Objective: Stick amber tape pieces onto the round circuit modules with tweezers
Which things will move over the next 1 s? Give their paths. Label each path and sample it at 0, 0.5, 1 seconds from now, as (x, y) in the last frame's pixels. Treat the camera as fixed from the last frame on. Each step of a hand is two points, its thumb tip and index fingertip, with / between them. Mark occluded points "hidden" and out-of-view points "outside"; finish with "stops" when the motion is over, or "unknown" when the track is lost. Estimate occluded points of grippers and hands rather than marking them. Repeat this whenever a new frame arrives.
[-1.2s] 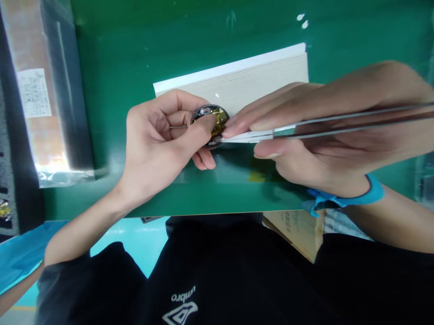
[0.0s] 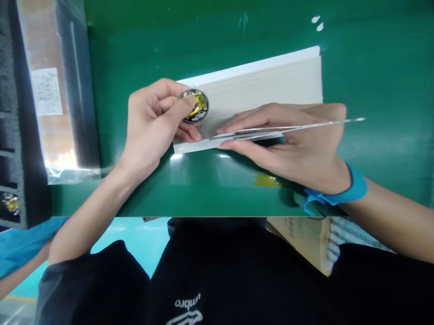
metal tweezers: (285, 129) (281, 126) (275, 129)
left hand: (207, 90)/(195, 101) (226, 96)/(194, 107) (220, 100)/(194, 107)

